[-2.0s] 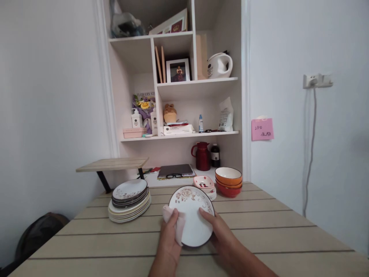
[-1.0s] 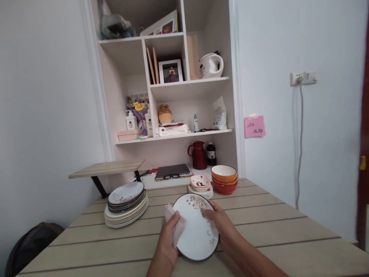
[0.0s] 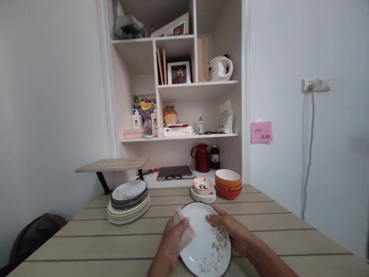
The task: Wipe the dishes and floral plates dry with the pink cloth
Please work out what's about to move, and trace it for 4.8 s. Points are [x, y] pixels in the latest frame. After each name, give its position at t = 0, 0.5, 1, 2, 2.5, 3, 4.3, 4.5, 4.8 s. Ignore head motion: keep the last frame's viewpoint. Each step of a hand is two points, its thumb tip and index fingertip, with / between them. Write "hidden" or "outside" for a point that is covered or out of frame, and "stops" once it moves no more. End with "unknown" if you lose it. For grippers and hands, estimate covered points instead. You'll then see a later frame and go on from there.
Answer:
white floral plate with dark rim: [204, 239] [197, 223] [196, 228] [196, 226] [194, 227] [200, 219] [202, 216] [205, 215] [203, 213]
pink cloth: [184, 229] [178, 222] [176, 224] [174, 220] [167, 234] [178, 246] [204, 254] stops
left hand: [189, 218]/[188, 216] [183, 211]/[185, 212] [181, 212]/[186, 212] [170, 205]/[181, 206] [157, 209]/[158, 215] [165, 207]/[177, 216] [184, 214]/[181, 210] [198, 234]/[195, 217] [200, 241]/[200, 232]
right hand: [208, 217]/[202, 203] [206, 208]/[209, 199] [205, 216]/[199, 199] [204, 215]/[201, 207] [203, 214]/[201, 204] [208, 213]/[208, 205] [210, 213]/[210, 204] [212, 212]/[212, 202] [212, 210]/[211, 200]

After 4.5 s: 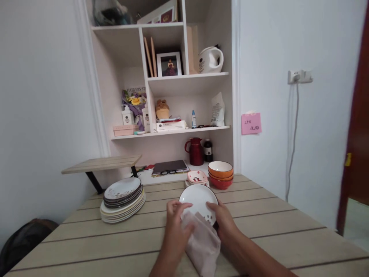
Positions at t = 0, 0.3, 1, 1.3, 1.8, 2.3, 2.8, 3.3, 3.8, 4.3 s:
white floral plate with dark rim: [198, 207] [196, 205] [196, 208] [198, 205] [196, 205] [188, 212] [189, 215] [195, 223] [193, 221] [183, 213]
pink cloth: [202, 242] [200, 244] [178, 214] [173, 209] [176, 213] [171, 218] [172, 217] [176, 218] [174, 215] [165, 215]
left hand: [192, 225]/[189, 210] [194, 231]/[194, 223] [172, 208]/[169, 216] [173, 203]/[180, 203] [180, 210]/[180, 201] [175, 206]/[173, 202] [176, 206]/[174, 201] [183, 208]/[180, 208] [179, 204]/[177, 200] [168, 206]/[168, 202]
right hand: [205, 203]/[206, 194] [205, 201]/[204, 191] [202, 202]/[204, 193] [203, 200]/[205, 193] [204, 198]/[206, 187] [196, 205]/[194, 192] [197, 204]/[195, 193] [200, 199]/[197, 196] [202, 198]/[200, 190] [187, 191]/[185, 189]

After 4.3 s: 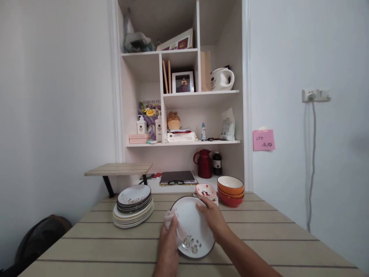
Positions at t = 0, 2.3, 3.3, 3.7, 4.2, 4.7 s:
white floral plate with dark rim: [193, 227] [206, 237] [197, 228] [190, 221] [204, 239] [200, 242]
pink cloth: [175, 227] [184, 230] [180, 229] [173, 224] [185, 232] [180, 228]
left hand: [179, 217]/[178, 214] [190, 221]/[188, 216] [184, 216]/[186, 215] [178, 214]/[176, 211] [193, 224]/[189, 218] [184, 219]/[181, 213]

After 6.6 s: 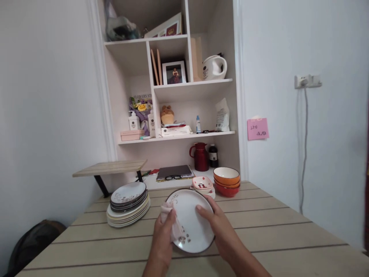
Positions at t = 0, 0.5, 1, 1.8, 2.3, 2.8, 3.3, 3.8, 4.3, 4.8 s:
white floral plate with dark rim: [190, 222] [192, 220] [189, 213] [193, 227] [195, 217] [190, 214] [183, 214] [198, 227] [195, 216] [191, 220]
pink cloth: [171, 220] [175, 220] [175, 222] [173, 220] [179, 220] [176, 222] [171, 220] [178, 224] [179, 222] [172, 220]
left hand: [177, 209]/[176, 206] [178, 209]/[181, 205] [179, 209]/[179, 205] [179, 211]/[179, 209] [183, 210]/[185, 208] [178, 209]/[181, 206] [174, 210]/[175, 206] [183, 214]/[184, 209] [182, 211]/[186, 209] [177, 210]/[176, 206]
right hand: [198, 205]/[198, 194] [200, 204]/[198, 198] [198, 206]/[199, 198] [198, 208]/[196, 199] [205, 203]/[211, 199] [210, 198]/[202, 192] [217, 190]/[209, 187] [203, 205]/[201, 195] [206, 204]/[210, 196] [198, 206]/[195, 199]

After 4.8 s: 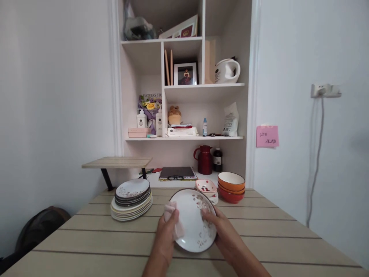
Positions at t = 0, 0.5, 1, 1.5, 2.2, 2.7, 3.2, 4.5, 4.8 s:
white floral plate with dark rim: [193, 221] [195, 225] [195, 216] [195, 222] [195, 229] [196, 214] [199, 229] [196, 228] [196, 221]
pink cloth: [174, 219] [177, 221] [180, 222] [173, 218] [174, 219] [181, 221] [179, 219] [175, 219] [179, 221]
left hand: [180, 210]/[179, 206] [180, 210]/[182, 207] [184, 211]/[186, 209] [179, 209]/[177, 203] [181, 211]/[180, 206] [185, 210]/[186, 206] [183, 212]/[182, 207] [183, 211]/[181, 209] [183, 211]/[186, 209]
right hand: [202, 208]/[198, 200] [204, 208]/[202, 201] [208, 207]/[210, 202] [202, 212]/[196, 206] [202, 209]/[198, 202] [210, 206]/[213, 200] [205, 208]/[203, 198] [202, 209]/[198, 203] [208, 207]/[210, 201]

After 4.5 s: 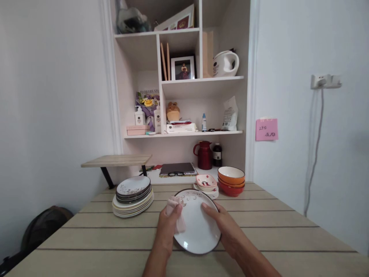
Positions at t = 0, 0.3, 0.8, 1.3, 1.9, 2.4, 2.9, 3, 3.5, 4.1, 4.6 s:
white floral plate with dark rim: [197, 222] [197, 215] [196, 216] [196, 216] [194, 218] [194, 217] [201, 212] [202, 212] [196, 220] [191, 229] [195, 219]
pink cloth: [176, 214] [180, 215] [181, 219] [180, 218] [181, 216] [181, 214] [189, 211] [190, 212] [194, 216] [187, 215] [204, 226]
right hand: [203, 203]/[199, 197] [208, 201]/[210, 195] [205, 202]/[198, 205] [205, 206]/[198, 208] [203, 209]/[197, 207] [204, 208]/[203, 204] [210, 205]/[211, 204] [210, 205]/[210, 204] [204, 207]/[204, 203] [199, 207]/[196, 209] [206, 204]/[204, 205]

